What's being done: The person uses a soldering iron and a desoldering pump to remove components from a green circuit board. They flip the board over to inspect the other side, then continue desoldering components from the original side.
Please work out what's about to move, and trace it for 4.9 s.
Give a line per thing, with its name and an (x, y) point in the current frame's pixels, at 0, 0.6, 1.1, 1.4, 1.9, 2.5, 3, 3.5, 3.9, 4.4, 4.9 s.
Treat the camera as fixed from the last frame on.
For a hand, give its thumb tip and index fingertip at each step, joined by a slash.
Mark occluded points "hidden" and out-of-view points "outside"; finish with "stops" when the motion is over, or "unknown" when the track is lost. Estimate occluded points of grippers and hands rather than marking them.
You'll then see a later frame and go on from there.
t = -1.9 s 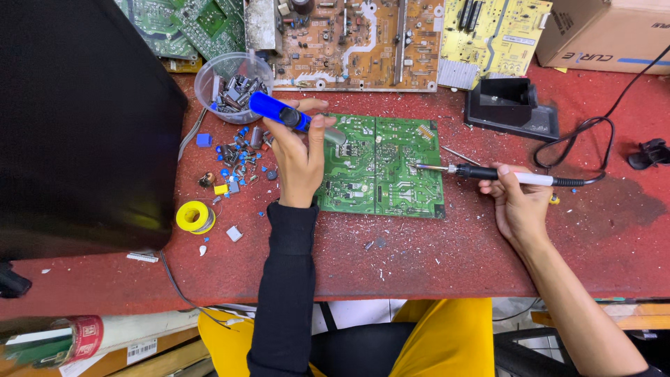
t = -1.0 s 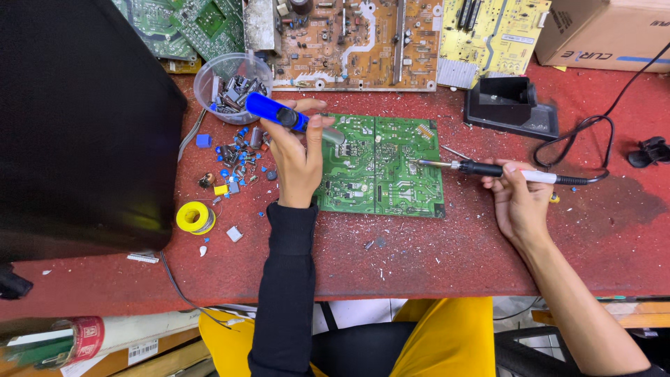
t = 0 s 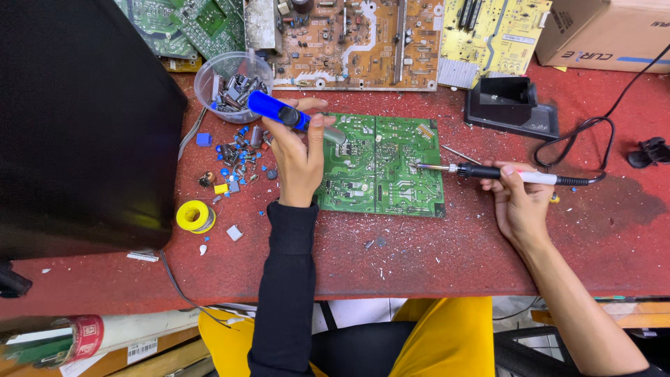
blue and silver desoldering pump: (298, 120) (299, 121) (297, 121) (306, 120) (371, 131) (385, 125) (294, 130) (284, 130) (284, 123) (280, 126) (294, 125)
left hand: (315, 115)/(297, 110) (314, 115)/(297, 109) (314, 116)/(297, 112) (319, 121)/(302, 106) (384, 137)/(378, 121) (400, 133)/(397, 119) (312, 126)/(306, 120) (279, 131)/(286, 123) (274, 133)/(269, 141) (298, 121)/(282, 100) (318, 126)/(299, 107)

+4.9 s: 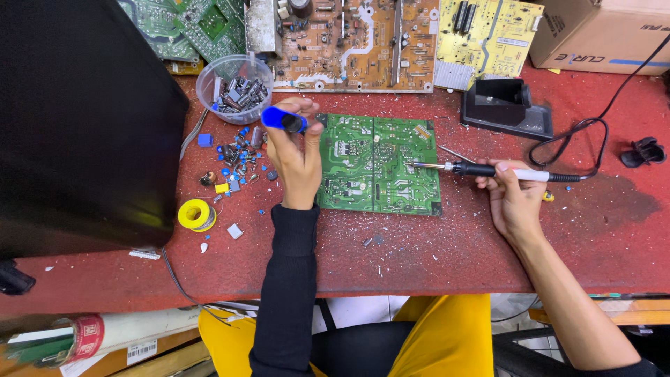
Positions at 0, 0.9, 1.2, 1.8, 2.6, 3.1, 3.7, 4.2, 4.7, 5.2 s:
blue and silver desoldering pump: (294, 124) (347, 129) (382, 138) (381, 134) (279, 120) (270, 120) stops
left hand: (317, 124)/(299, 106) (368, 134)/(354, 116) (401, 152)/(389, 127) (402, 150)/(389, 127) (296, 114)/(281, 107) (284, 115)/(269, 110) (286, 115)/(276, 111) stops

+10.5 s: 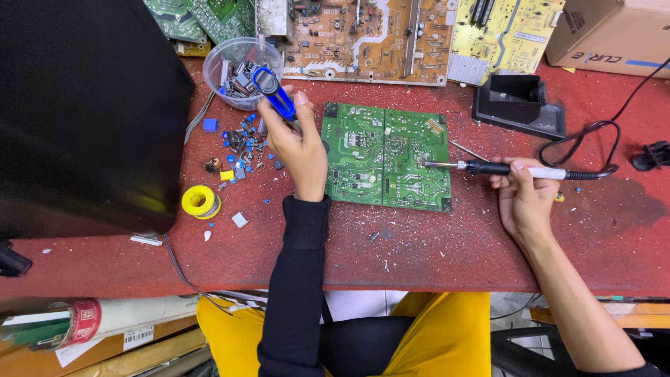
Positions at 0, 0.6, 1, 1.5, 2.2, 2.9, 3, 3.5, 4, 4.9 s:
blue and silver desoldering pump: (283, 105) (277, 108) (287, 103) (285, 106) (280, 96) (282, 92) (283, 91) (267, 111) (260, 130) (252, 107)
black and white soldering iron: (505, 170) (495, 147) (504, 131) (500, 133) stops
left hand: (298, 98)/(290, 95) (286, 92)/(273, 86) (290, 86)/(279, 82) (287, 88)/(274, 85) (286, 86)/(253, 71) (293, 83)/(259, 67) (292, 85)/(262, 69) (229, 109)/(267, 102) (220, 120)/(246, 107) (261, 98)/(244, 82)
right hand: (514, 164)/(510, 163) (504, 134)/(501, 133) (517, 114)/(509, 119) (512, 120)/(509, 121) stops

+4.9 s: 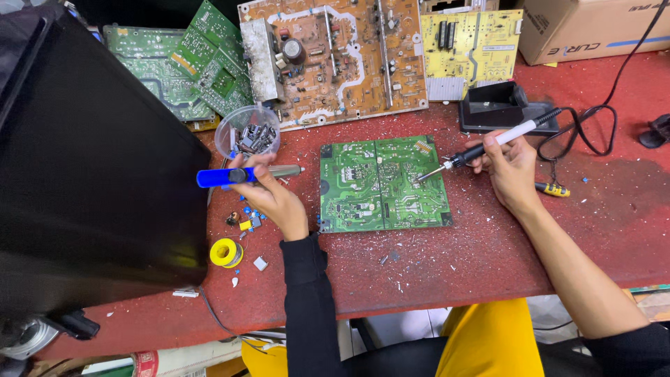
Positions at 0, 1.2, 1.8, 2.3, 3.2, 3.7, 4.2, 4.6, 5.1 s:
blue and silver desoldering pump: (249, 175) (331, 160) (343, 161) (344, 162) (349, 161) (351, 161) (353, 161) (356, 162) (364, 166)
left hand: (254, 167)/(241, 156) (336, 165)/(329, 148) (348, 166)/(340, 152) (352, 165)/(342, 151) (358, 167)/(349, 151) (359, 166)/(350, 150) (360, 166)/(351, 151) (364, 169)/(355, 152) (370, 170)/(360, 154)

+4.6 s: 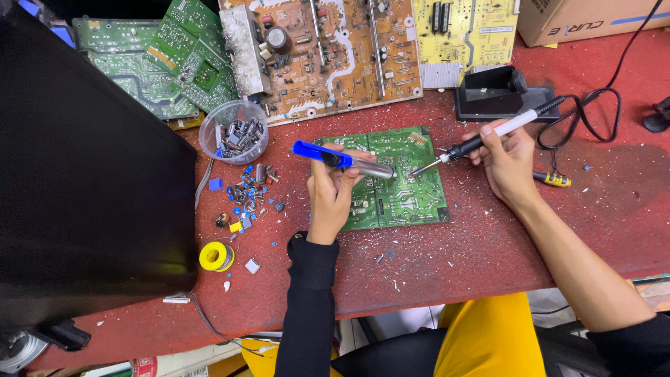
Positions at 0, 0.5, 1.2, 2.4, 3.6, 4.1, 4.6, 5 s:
blue and silver desoldering pump: (343, 160) (352, 164) (357, 165) (283, 174) (286, 181) (285, 179) (283, 180) (284, 163)
left hand: (352, 167)/(342, 150) (359, 169)/(348, 151) (367, 172)/(356, 153) (302, 160)/(277, 161) (299, 174)/(293, 177) (289, 176)/(275, 191) (303, 174)/(253, 150) (300, 174)/(256, 146)
right hand: (483, 127)/(485, 128) (481, 126)/(484, 127) (497, 119)/(499, 121) (483, 127)/(484, 129) (483, 126)/(484, 128) (483, 126)/(484, 127) (487, 128)/(489, 125) (494, 125)/(495, 124)

